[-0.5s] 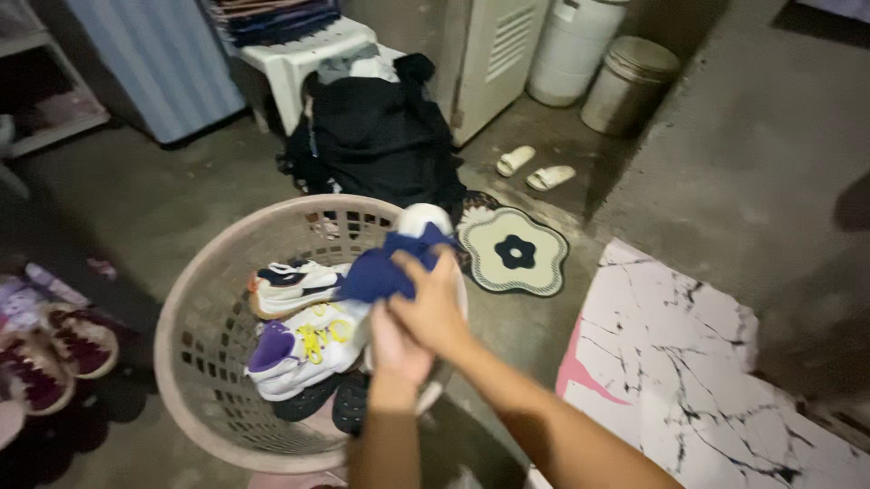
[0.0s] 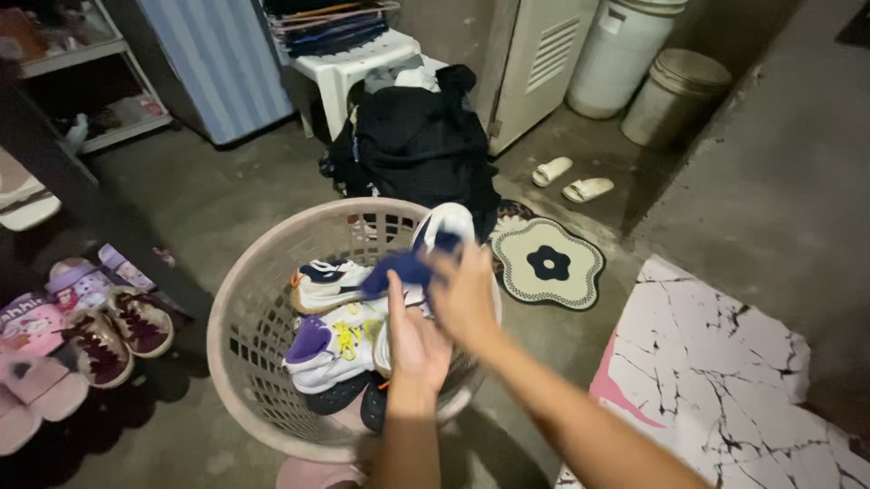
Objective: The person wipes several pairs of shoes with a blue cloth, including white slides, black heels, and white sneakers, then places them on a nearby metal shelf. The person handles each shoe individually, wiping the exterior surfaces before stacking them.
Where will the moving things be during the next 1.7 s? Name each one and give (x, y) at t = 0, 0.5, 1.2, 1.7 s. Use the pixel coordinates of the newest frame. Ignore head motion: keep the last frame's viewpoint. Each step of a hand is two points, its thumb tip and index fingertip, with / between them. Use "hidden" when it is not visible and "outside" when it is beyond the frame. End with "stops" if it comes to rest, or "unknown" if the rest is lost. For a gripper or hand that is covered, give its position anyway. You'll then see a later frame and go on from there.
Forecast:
blue cloth: (405, 272) (436, 314) (408, 231) (461, 276)
white sneaker with navy accents: (428, 278) (388, 288) (406, 300) (380, 284)
left hand: (390, 283)/(433, 270) (331, 297)/(393, 279) (368, 301)/(392, 283) (349, 288)/(384, 274)
right hand: (441, 286)/(426, 258) (478, 307)/(462, 291) (427, 263)/(421, 225) (486, 285)/(476, 261)

